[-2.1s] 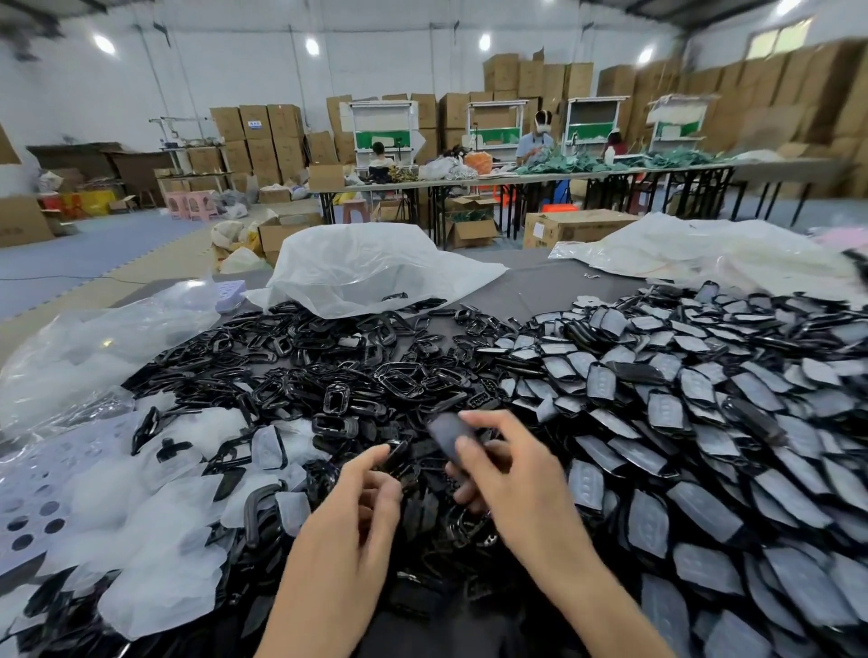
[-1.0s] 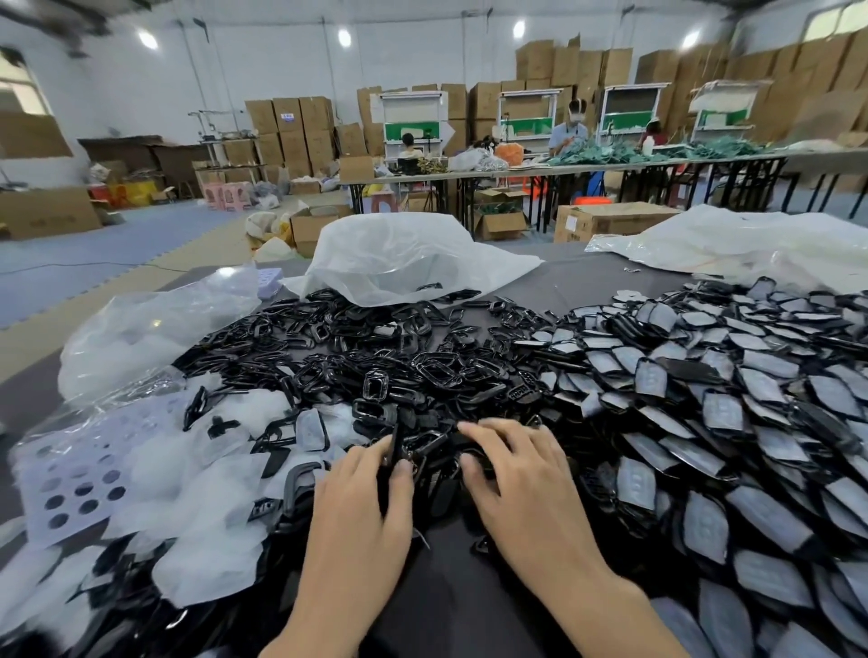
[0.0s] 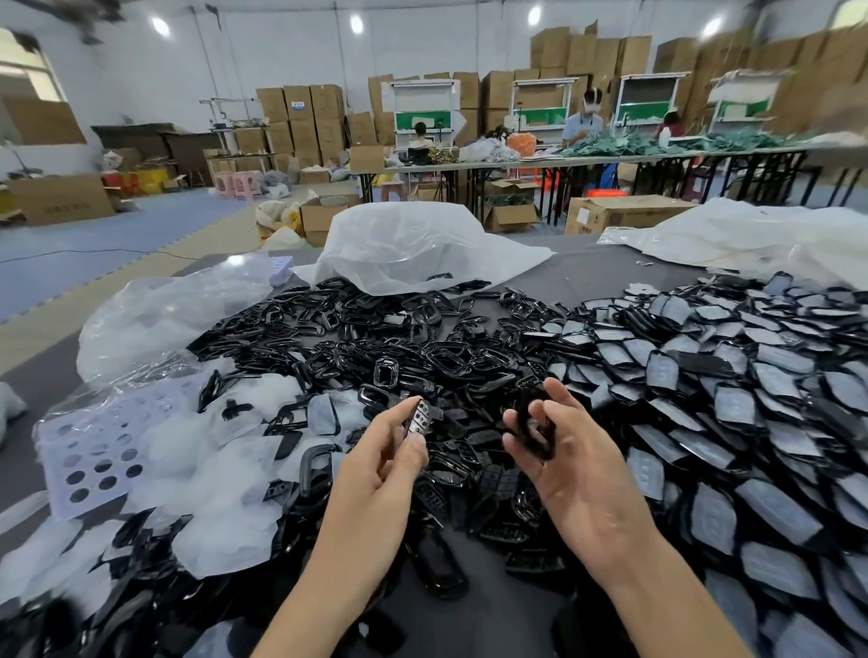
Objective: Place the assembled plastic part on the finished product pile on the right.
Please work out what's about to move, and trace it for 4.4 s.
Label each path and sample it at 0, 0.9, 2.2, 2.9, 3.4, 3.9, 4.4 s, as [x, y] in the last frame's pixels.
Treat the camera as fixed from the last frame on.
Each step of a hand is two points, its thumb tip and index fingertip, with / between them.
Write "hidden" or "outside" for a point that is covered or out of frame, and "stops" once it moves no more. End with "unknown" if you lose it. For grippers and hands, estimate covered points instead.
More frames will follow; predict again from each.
black plastic key fob shell: [534, 421] [465, 465] [500, 423] [511, 414] [487, 441] [463, 452] [482, 452]
black button insert: [419, 418] [462, 465] hidden hidden hidden hidden hidden
translucent silicone pad: hidden hidden [455, 454] [474, 481] [483, 468] [463, 452] [478, 452]
left hand: [420, 433]/[432, 399] [455, 465]/[454, 434] [465, 444]/[460, 447] [487, 477]/[499, 463] [457, 458]/[474, 454] [447, 451]/[434, 434] [450, 457]/[466, 439]
right hand: [544, 406]/[537, 379] [481, 434]/[444, 437] [498, 433]/[490, 417] [513, 429]/[497, 411] [482, 447]/[485, 431] [477, 442]/[461, 427] [477, 451]/[478, 432]

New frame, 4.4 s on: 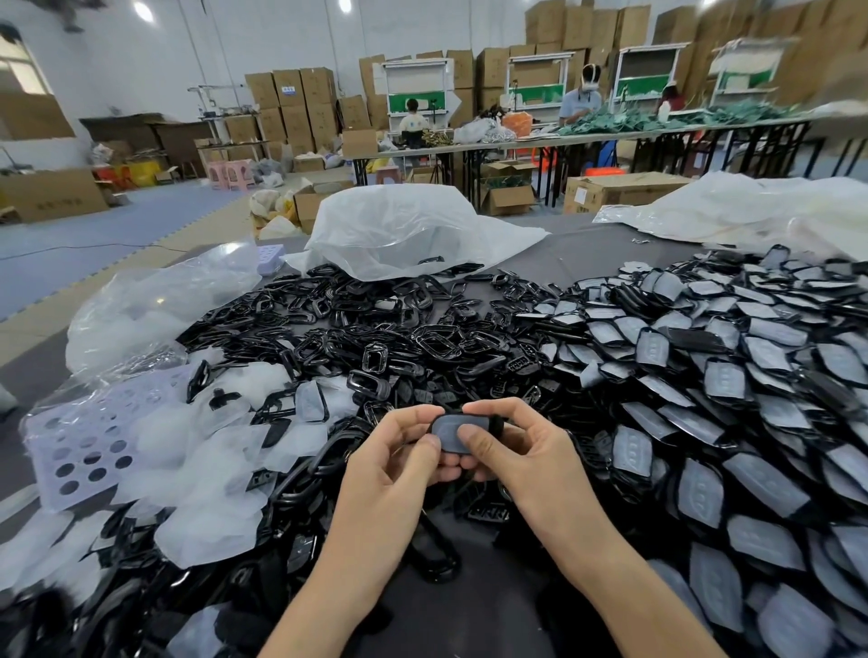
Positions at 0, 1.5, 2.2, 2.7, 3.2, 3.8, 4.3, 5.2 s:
black plastic key fob shell: [464, 433] [473, 441] [488, 432] [488, 430] [476, 444] [481, 440] [473, 435] [479, 455]
translucent silicone pad: [460, 433] [467, 441] [484, 429] [484, 427] [473, 443] [478, 438] [469, 435] [478, 457]
left hand: [432, 439]/[448, 421] [440, 444]/[458, 427] [448, 447]/[468, 412] [445, 453]/[465, 408] [446, 440]/[459, 427] [438, 442]/[462, 421] [446, 439]/[456, 439] [455, 446]/[482, 428]
right hand: [459, 432]/[459, 413] [461, 432]/[453, 424] [475, 423]/[478, 408] [472, 425]/[465, 403] [464, 444]/[443, 424] [455, 438]/[451, 415] [465, 430]/[459, 411] [463, 445]/[469, 434]

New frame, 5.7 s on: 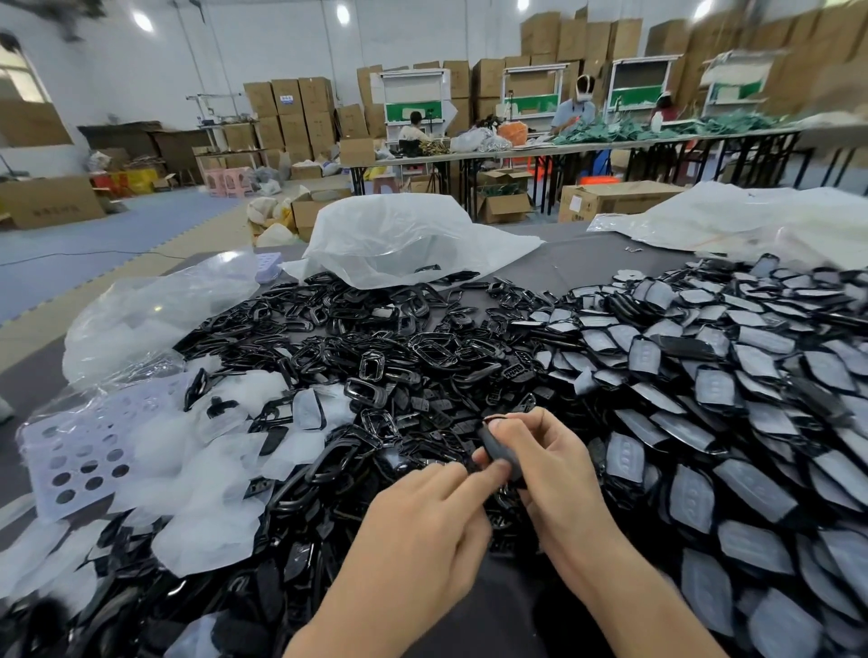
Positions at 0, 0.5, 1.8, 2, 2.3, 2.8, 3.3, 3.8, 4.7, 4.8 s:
black plastic key fob shell: [499, 448] [501, 452] [457, 451] [455, 448] [515, 383] hidden hidden hidden hidden hidden
translucent silicone pad: [499, 448] [501, 452] [455, 451] [454, 448] [513, 382] hidden hidden hidden hidden hidden
black plastic key fob shell: hidden hidden hidden hidden hidden hidden [479, 434] [521, 398] [501, 435] [490, 437]
black button insert: hidden hidden hidden hidden hidden hidden [403, 443] [395, 416] [422, 423] [429, 430]
left hand: [482, 506]/[511, 469] [465, 482]/[492, 451] [431, 448]/[437, 445] [433, 452]/[433, 447] [445, 454]/[450, 424] [427, 541]/[407, 475] [416, 450]/[412, 446] [397, 427]/[416, 405] [402, 431]/[417, 410] [408, 434]/[419, 414]
right hand: [486, 427]/[497, 432] [482, 424]/[499, 435] [468, 458]/[451, 425] [471, 438]/[464, 427] [536, 389]/[531, 379] [472, 413]/[480, 358] [460, 427]/[451, 428] [518, 395]/[503, 397] [473, 425]/[471, 408] [468, 432]/[456, 419]

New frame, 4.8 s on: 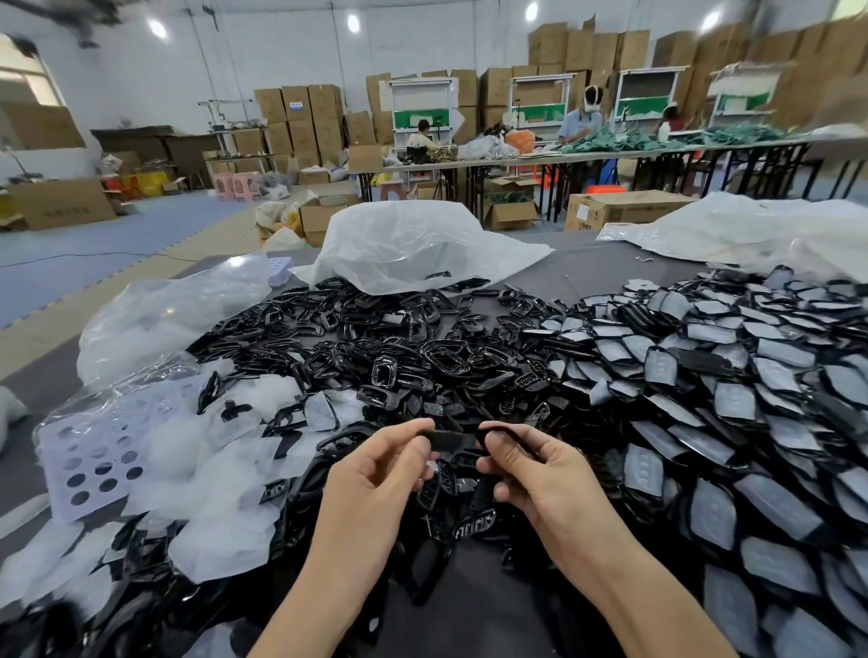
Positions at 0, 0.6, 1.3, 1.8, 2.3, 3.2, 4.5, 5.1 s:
black plastic key fob shell: [507, 448] [458, 455] [483, 444] [486, 441] [475, 453] [485, 425] [499, 432] [465, 443]
translucent silicone pad: hidden hidden hidden hidden hidden [436, 433] [477, 455] [458, 462]
left hand: [425, 442]/[437, 423] [431, 453]/[428, 455] [331, 396]/[322, 375] [275, 461]/[263, 442] [264, 444]/[254, 465] [431, 441]/[433, 409] [453, 464]/[476, 451] [439, 458]/[437, 458]
right hand: [485, 442]/[473, 428] [479, 431]/[444, 433] [477, 442]/[472, 428] [479, 439]/[474, 423] [468, 447]/[461, 432] [490, 426]/[480, 409] [496, 433]/[500, 415] [468, 445]/[462, 426]

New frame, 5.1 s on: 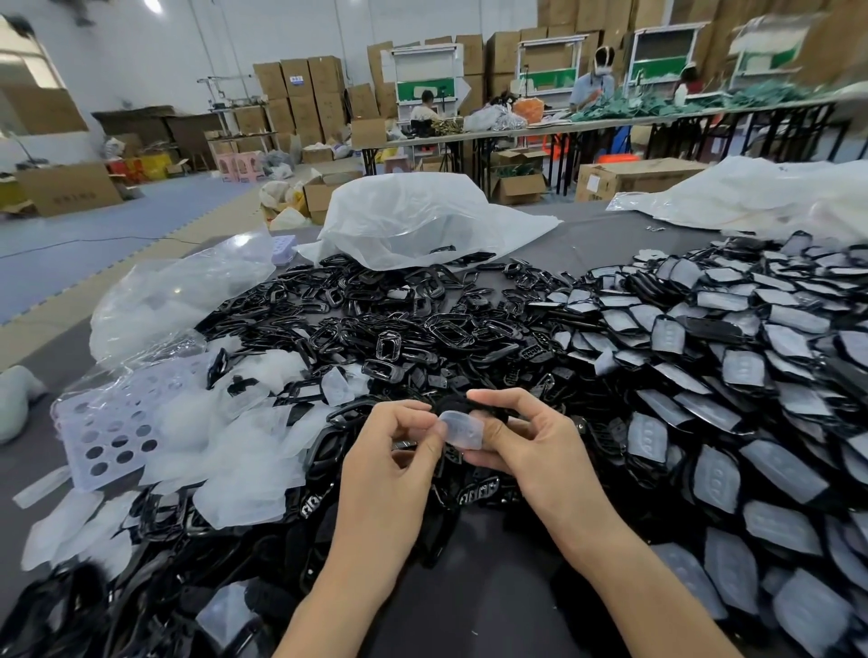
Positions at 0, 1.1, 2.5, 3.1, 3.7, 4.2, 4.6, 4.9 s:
black plastic key fob shell: [468, 412] [466, 424] [471, 429] [488, 438] [504, 429] [468, 425] hidden hidden
translucent silicone pad: [461, 430] [459, 425] [466, 429] [488, 440] [504, 429] [468, 424] hidden hidden
left hand: [443, 427]/[440, 426] [448, 434]/[449, 416] [447, 434]/[460, 418] [452, 433]/[479, 399] [449, 426]/[468, 409] [430, 426]/[439, 410] [319, 402]/[324, 380] [320, 388]/[315, 367]
right hand: [472, 414]/[466, 395] [464, 414]/[458, 402] [464, 417]/[460, 415] [472, 418]/[499, 430] [490, 404]/[518, 420] [463, 438]/[465, 412] [589, 354]/[644, 310] [454, 409]/[443, 368]

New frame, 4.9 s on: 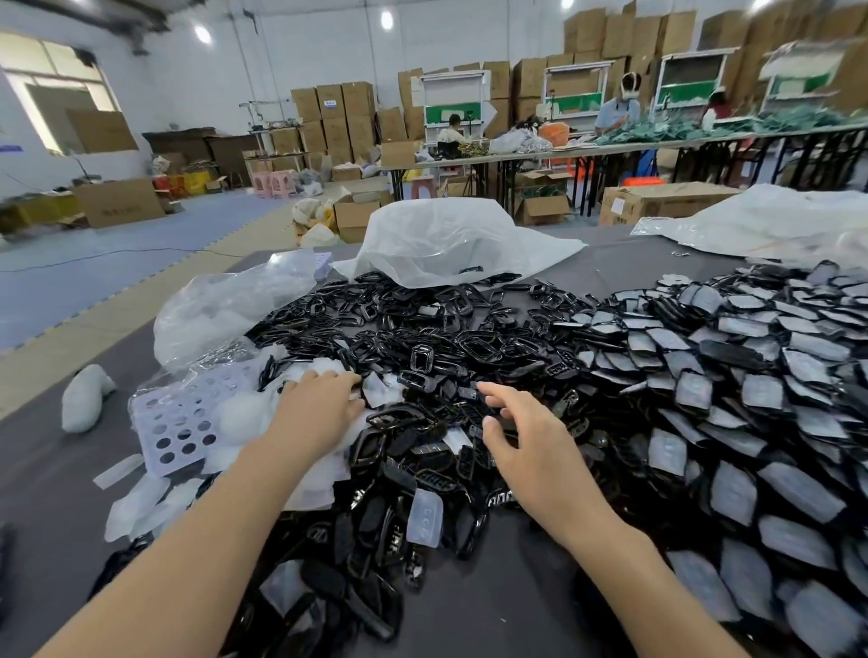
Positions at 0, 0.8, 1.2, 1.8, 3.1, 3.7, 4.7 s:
black plastic key fob shell: hidden [520, 413] [550, 410] [540, 412] [497, 425] [487, 433] [477, 422]
black button insert: hidden hidden [443, 429] [465, 427] [488, 425] hidden hidden
left hand: [361, 395]/[355, 375] [458, 413]/[457, 376] [442, 419]/[448, 421] [457, 420]/[468, 410] [458, 434]/[467, 418] [321, 429]/[333, 413] [460, 436]/[461, 435]
right hand: [486, 418]/[476, 380] [518, 409]/[515, 414] [542, 405]/[544, 415] [527, 412]/[532, 413] [504, 420]/[511, 414] [495, 428]/[501, 423] [485, 432]/[492, 431]

